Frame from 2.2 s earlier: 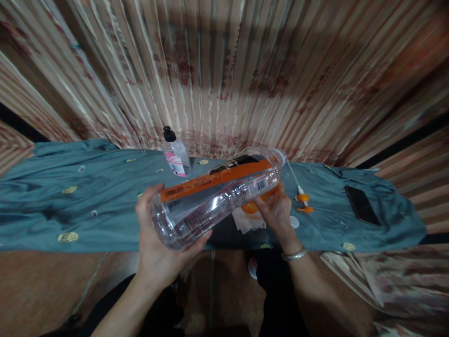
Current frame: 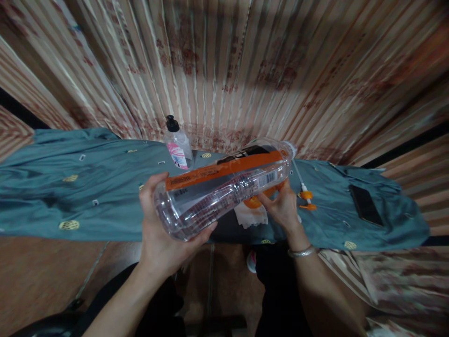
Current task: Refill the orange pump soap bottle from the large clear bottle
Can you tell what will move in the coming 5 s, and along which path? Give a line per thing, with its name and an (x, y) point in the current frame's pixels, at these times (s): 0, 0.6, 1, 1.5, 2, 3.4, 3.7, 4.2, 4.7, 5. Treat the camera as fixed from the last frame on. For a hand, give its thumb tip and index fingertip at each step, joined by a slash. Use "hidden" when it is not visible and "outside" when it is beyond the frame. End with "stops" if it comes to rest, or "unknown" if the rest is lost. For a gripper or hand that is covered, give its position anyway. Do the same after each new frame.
left hand: (211, 216)/(171, 178) (212, 218)/(169, 177) (211, 217)/(171, 174) (212, 218)/(170, 169) (213, 218)/(171, 168) (213, 218)/(173, 174) stops

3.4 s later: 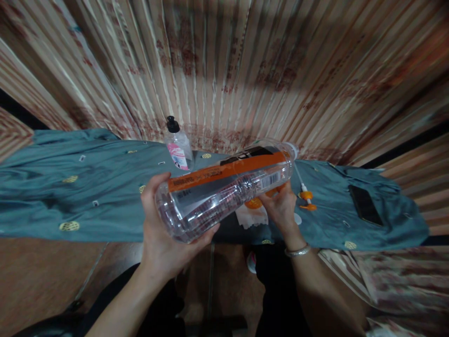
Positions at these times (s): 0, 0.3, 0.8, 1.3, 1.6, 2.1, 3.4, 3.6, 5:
left hand: (214, 219)/(175, 174) (213, 218)/(174, 176) (214, 219)/(174, 176) (213, 218)/(173, 175) (214, 218)/(174, 173) (212, 217)/(172, 174) (204, 219)/(169, 176) stops

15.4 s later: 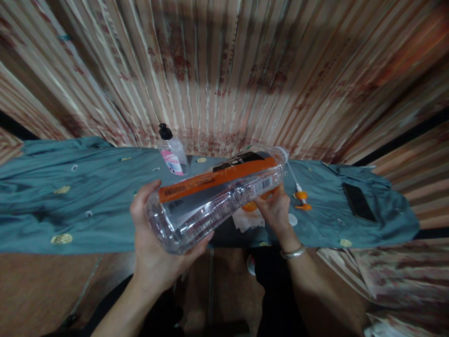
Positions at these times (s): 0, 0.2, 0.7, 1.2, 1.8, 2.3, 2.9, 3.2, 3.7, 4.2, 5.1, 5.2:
left hand: (206, 225)/(166, 180) (202, 224)/(160, 181) (202, 226)/(159, 177) (204, 226)/(166, 180) (205, 225)/(166, 179) (204, 224)/(161, 177) (211, 225)/(165, 179) (210, 225)/(165, 178) (207, 225)/(161, 177) (203, 227)/(160, 182) (208, 228)/(158, 185) (208, 227)/(158, 186)

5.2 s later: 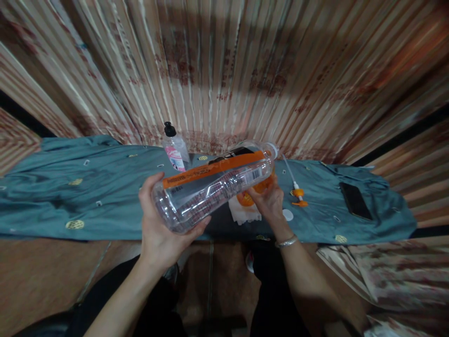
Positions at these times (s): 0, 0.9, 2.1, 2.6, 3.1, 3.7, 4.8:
left hand: (206, 213)/(162, 174) (207, 212)/(163, 174) (208, 210)/(163, 168) (208, 210)/(164, 165) (204, 211)/(161, 165) (207, 210)/(164, 168) (210, 211)/(166, 171)

